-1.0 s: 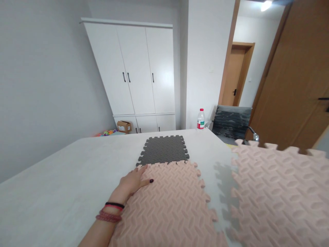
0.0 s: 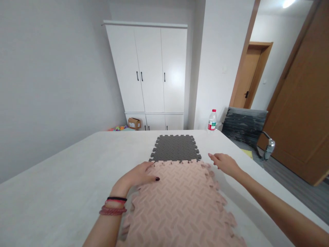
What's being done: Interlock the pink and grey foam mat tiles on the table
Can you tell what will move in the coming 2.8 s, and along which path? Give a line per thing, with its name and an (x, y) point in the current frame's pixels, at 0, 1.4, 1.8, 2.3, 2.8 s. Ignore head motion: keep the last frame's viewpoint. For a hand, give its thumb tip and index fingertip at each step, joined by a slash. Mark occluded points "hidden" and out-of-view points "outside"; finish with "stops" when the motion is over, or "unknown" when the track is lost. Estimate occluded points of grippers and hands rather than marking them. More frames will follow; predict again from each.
grey foam mat tile: (176, 148) (188, 141) (193, 210) (193, 201) (178, 209)
pink foam mat tile: (177, 202) (183, 221) stops
right hand: (210, 157)/(213, 165) (227, 162)/(224, 161) (252, 234)/(246, 242) (282, 236)/(266, 217) outside/(325, 226)

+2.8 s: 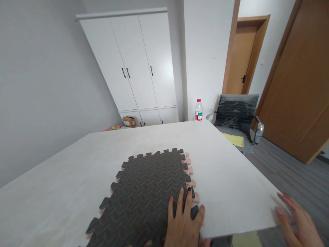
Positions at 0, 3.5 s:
grey foam mat tile: (147, 196) (227, 179)
left hand: (205, 245)/(203, 207) (225, 238)/(220, 219)
right hand: (279, 213)/(280, 198) (282, 202)/(276, 189)

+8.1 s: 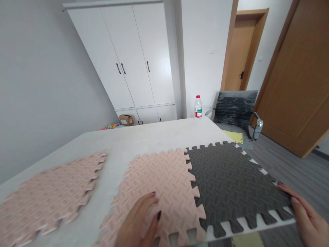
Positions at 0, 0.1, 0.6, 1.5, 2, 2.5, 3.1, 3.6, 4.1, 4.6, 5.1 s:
pink foam mat tile: (51, 193) (51, 193) (51, 193) (51, 193) (51, 193) (51, 193) (51, 193) (40, 204) (83, 159) (196, 132) (202, 133)
left hand: (155, 216)/(155, 201) (172, 214)/(176, 196) (198, 210)/(199, 190) (201, 210)/(197, 190) (203, 212)/(196, 190) (202, 210)/(198, 191) (171, 233)/(177, 208) (73, 215)/(64, 228) (62, 177)/(62, 181) (179, 147)/(180, 147) (185, 146)/(185, 147)
right hand: (292, 201)/(281, 190) (292, 201)/(281, 190) (292, 202)/(280, 190) (191, 178)/(185, 169) (185, 156)/(183, 150) (183, 158)/(182, 150) (185, 159)/(183, 151) (186, 159)/(184, 151) (184, 155)/(184, 148) (229, 125)/(227, 122) (228, 138)/(229, 138)

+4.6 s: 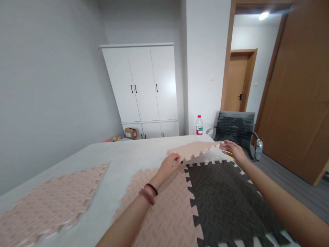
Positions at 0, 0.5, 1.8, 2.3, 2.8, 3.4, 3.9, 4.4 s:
left hand: (181, 162)/(182, 162) (186, 162)/(187, 163) (199, 165)/(200, 163) (206, 160)/(202, 156) (205, 162)/(202, 157) (197, 172)/(196, 168) (201, 173)/(199, 168) (187, 167)/(191, 165)
right hand: (226, 144)/(224, 141) (227, 156)/(228, 157) (220, 159)/(227, 159) (213, 162)/(223, 160) (214, 163)/(223, 159) (215, 162)/(220, 160) (215, 163)/(220, 158) (216, 162)/(221, 161)

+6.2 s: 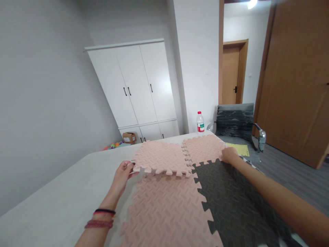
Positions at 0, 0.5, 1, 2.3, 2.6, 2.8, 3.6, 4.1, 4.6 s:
pink foam mat tile: (162, 157) (166, 148) (170, 156) (168, 157) stops
left hand: (136, 165)/(133, 165) (141, 165)/(138, 163) (150, 173)/(149, 166) (148, 175)/(150, 172) (146, 176)/(149, 173) (147, 176)/(149, 174) (154, 181)/(160, 177) (159, 174)/(161, 173) (168, 170)/(162, 167)

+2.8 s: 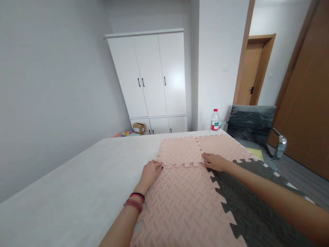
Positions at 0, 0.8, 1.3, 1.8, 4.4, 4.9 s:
left hand: (161, 167)/(163, 165) (169, 172)/(175, 170) (174, 166)/(176, 166) (182, 164)/(175, 160) unknown
right hand: (205, 163)/(204, 157) (201, 163)/(204, 163) (195, 163)/(200, 161) (198, 157)/(202, 155) (191, 156)/(190, 150) (187, 164)/(187, 154)

